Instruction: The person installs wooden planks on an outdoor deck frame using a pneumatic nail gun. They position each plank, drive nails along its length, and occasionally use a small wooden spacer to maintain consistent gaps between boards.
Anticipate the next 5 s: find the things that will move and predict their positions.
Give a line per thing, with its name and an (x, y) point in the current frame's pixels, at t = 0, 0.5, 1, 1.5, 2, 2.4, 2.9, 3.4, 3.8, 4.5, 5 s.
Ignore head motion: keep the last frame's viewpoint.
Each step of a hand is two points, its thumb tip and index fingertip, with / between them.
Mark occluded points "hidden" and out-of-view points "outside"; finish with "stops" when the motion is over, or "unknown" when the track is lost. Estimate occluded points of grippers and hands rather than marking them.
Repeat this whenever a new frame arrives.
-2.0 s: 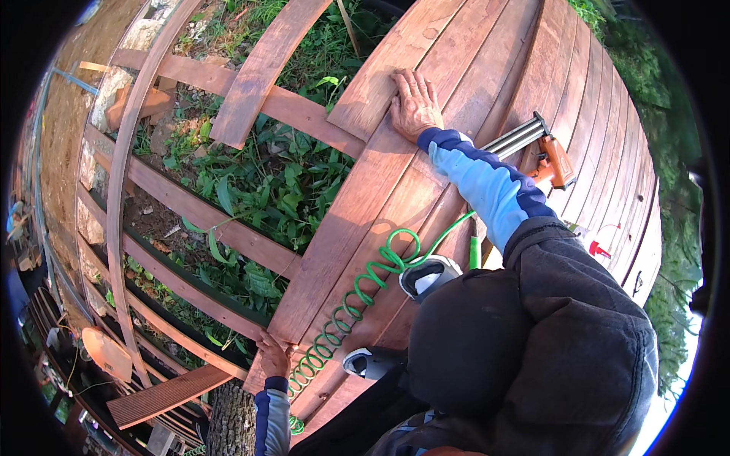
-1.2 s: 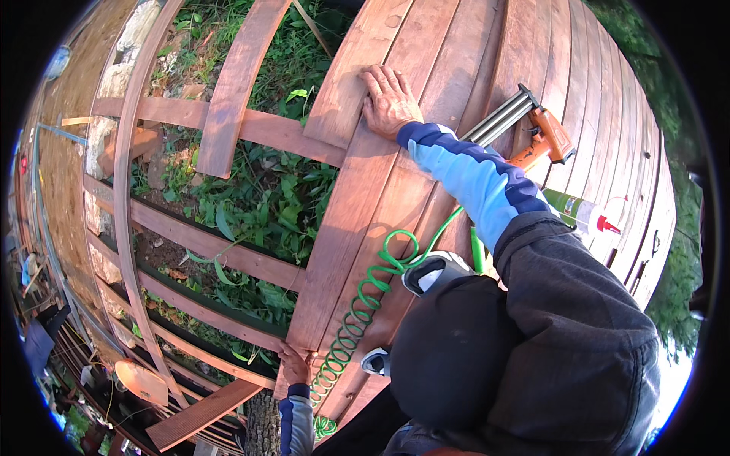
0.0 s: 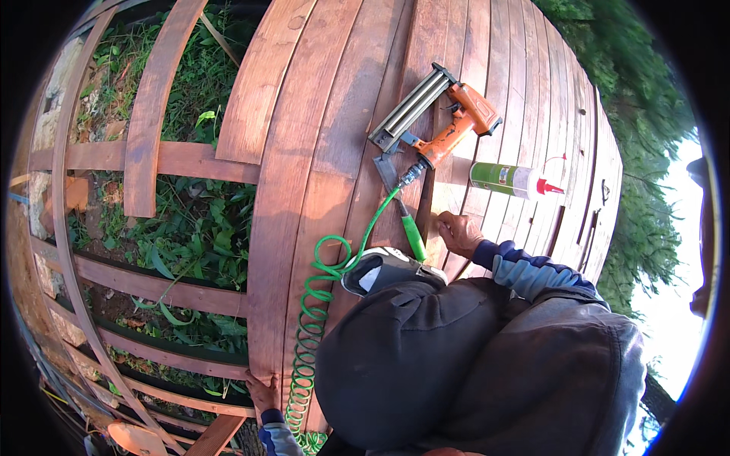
light wooden spacer strip: hidden (465, 271) (465, 271) (486, 260) (287, 182) (292, 184) (265, 171) stops
left hand: (276, 378)/(244, 372) (274, 380)/(242, 370) (262, 385)/(236, 373) (277, 382)/(245, 370) (279, 375)/(243, 366) (250, 334)/(233, 333) (242, 169)/(247, 173) (243, 176)/(250, 184) (242, 175)/(251, 184) (243, 175)/(249, 180) (243, 173)/(247, 175)
right hand: (440, 225)/(440, 223) (486, 254)/(491, 257) (468, 281)/(474, 288) (481, 252)/(481, 253) (272, 192)/(260, 159) (342, 204)/(327, 171) (320, 193)/(307, 162) (337, 194)/(330, 173) stops

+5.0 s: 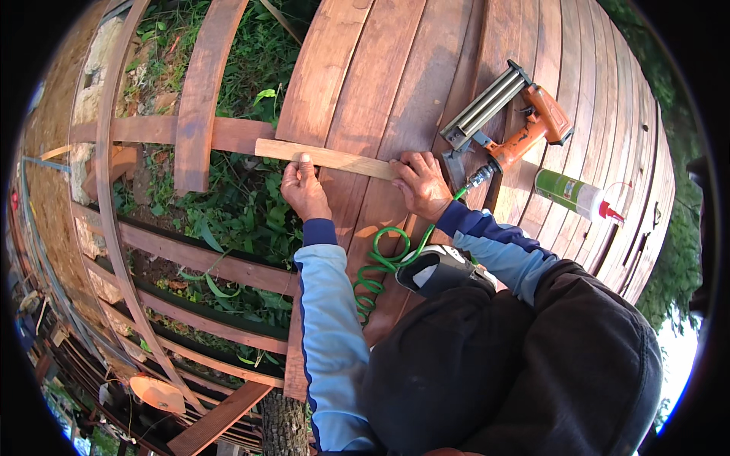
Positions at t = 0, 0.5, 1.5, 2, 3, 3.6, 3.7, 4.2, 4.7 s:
light wooden spacer strip: (332, 158) (334, 158) (333, 158) (335, 157) (334, 156) (334, 146) (336, 142) (338, 133) hidden
left hand: (305, 154)/(309, 156) (305, 154)/(310, 157) (305, 153)/(309, 157) (307, 151)/(311, 158) (353, 165)/(290, 156) (361, 160)/(297, 150) (362, 156)/(299, 148) (354, 160)/(302, 166) (350, 102)/(313, 109)
right hand: (400, 184)/(395, 165) (401, 183)/(395, 164) (400, 183)/(394, 165) (401, 182)/(394, 164) (400, 182)/(394, 164) (404, 174)/(399, 156) (405, 169)/(399, 152) (401, 150)/(401, 131) unknown

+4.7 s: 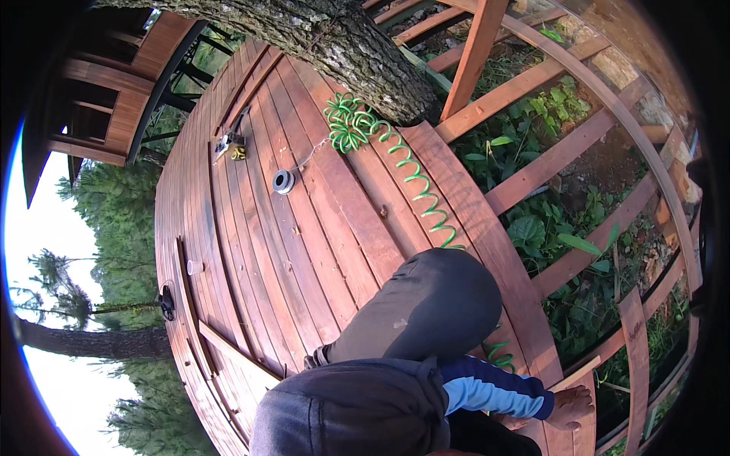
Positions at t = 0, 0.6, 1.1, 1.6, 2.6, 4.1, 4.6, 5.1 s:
left hand: (569, 429)/(583, 414) (574, 439)/(585, 424) (571, 439)/(583, 424) outside unknown

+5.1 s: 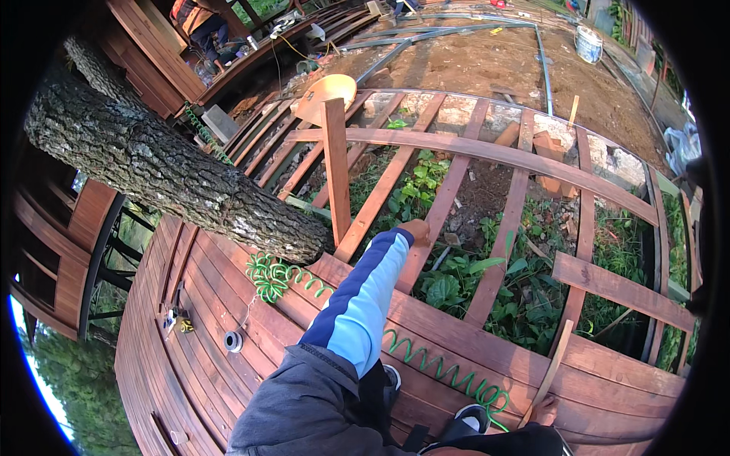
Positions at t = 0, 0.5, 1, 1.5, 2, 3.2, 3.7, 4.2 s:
left hand: (429, 247)/(422, 240) (415, 238)/(409, 234) stops
right hand: (552, 396)/(551, 400) (545, 399)/(544, 402) (543, 398)/(544, 401) (544, 399)/(544, 402) (530, 396)/(542, 400) stops

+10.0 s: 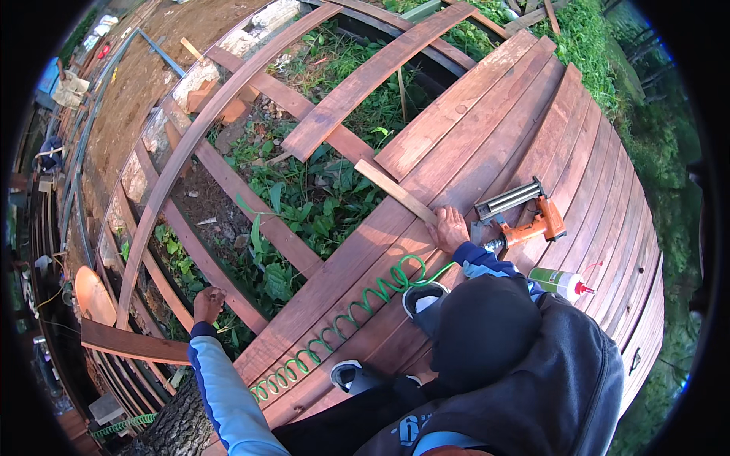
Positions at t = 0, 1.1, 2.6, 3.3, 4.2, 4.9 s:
light wooden spacer strip: (399, 194) (473, 282) (466, 281) (466, 281) hidden hidden
right hand: (428, 224)/(436, 211) (492, 331)/(495, 326) (411, 176)/(389, 146) (418, 165)/(391, 138) (412, 173)/(392, 141) (412, 173)/(391, 142)

